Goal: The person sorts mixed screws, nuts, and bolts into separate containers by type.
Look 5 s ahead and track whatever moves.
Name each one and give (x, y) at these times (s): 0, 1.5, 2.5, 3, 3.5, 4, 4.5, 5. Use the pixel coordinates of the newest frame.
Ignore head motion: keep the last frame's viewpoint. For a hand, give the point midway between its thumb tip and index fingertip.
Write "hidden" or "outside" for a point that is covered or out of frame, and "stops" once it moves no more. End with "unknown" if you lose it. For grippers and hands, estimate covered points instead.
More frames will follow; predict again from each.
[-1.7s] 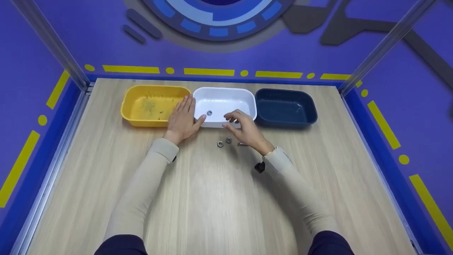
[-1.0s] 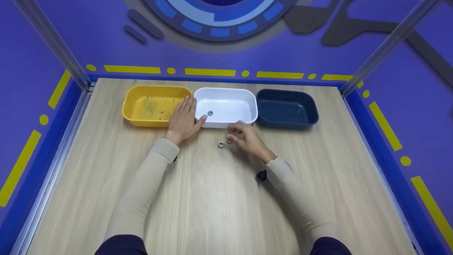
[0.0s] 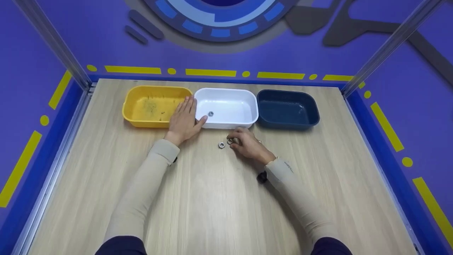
silver hex nut: (230, 141) (231, 136) (230, 131) (230, 127) (229, 120) (228, 114) (224, 105) (222, 99)
right hand: (231, 145) (232, 141) (232, 135) (232, 130) (231, 124) (229, 117) (225, 108) (223, 102)

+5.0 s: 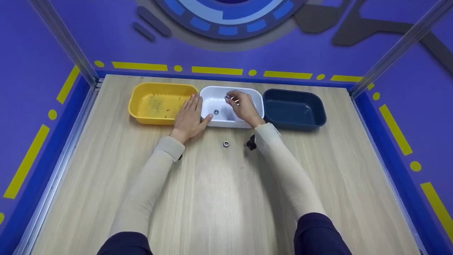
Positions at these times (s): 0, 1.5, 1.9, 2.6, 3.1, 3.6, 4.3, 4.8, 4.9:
silver hex nut: (228, 98) (223, 114) stops
right hand: (229, 101) (233, 106) (233, 110) (231, 126) (230, 136) (227, 146) stops

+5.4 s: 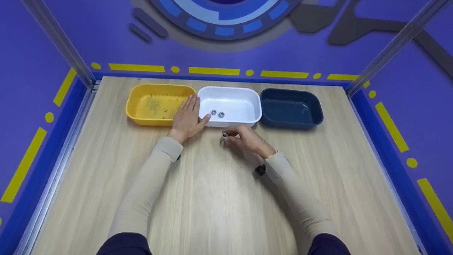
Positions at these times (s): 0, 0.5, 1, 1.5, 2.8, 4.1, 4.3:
silver hex nut: (224, 135) (225, 130) (225, 121) (227, 113) (230, 98) (236, 114) (236, 114)
right hand: (227, 138) (226, 134) (227, 126) (227, 119) (231, 103) (242, 102) (246, 103)

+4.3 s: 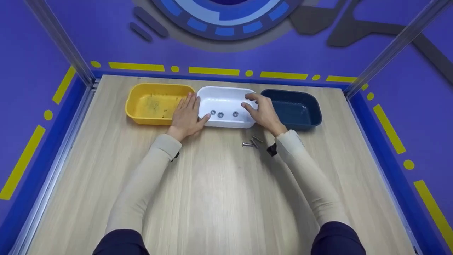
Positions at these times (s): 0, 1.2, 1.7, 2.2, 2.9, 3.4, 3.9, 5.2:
silver bolt: (248, 145) (248, 145) (248, 145) (248, 145) (248, 145) (248, 145) (247, 144) (264, 134)
left hand: (207, 109) (238, 127) (248, 139) (251, 143) (250, 148) (249, 149) (249, 148) (264, 138)
right hand: (245, 103) (291, 109) (305, 114) (311, 116) (314, 116) unknown

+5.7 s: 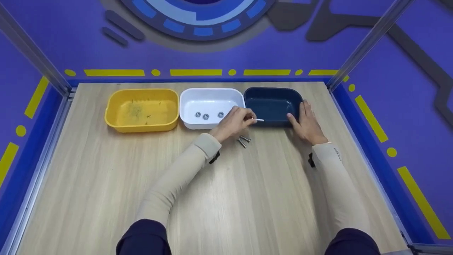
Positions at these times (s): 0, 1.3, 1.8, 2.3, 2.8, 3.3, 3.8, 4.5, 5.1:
silver bolt: (258, 120) (265, 105) hidden hidden hidden hidden hidden hidden hidden
left hand: (259, 123) (265, 108) (265, 107) (264, 108) (259, 115) (254, 126) (247, 140) (241, 145) (243, 147)

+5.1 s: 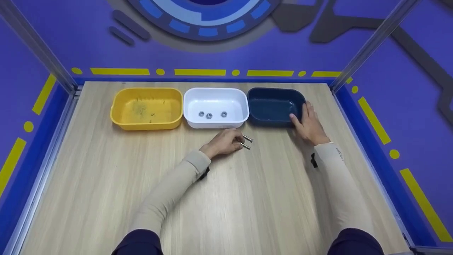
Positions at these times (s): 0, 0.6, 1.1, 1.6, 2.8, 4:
silver bolt: (245, 146) (245, 146) (246, 143) (252, 134) (268, 108) (267, 117)
left hand: (245, 147) (246, 148) (247, 146) (253, 138) (269, 111) (273, 104)

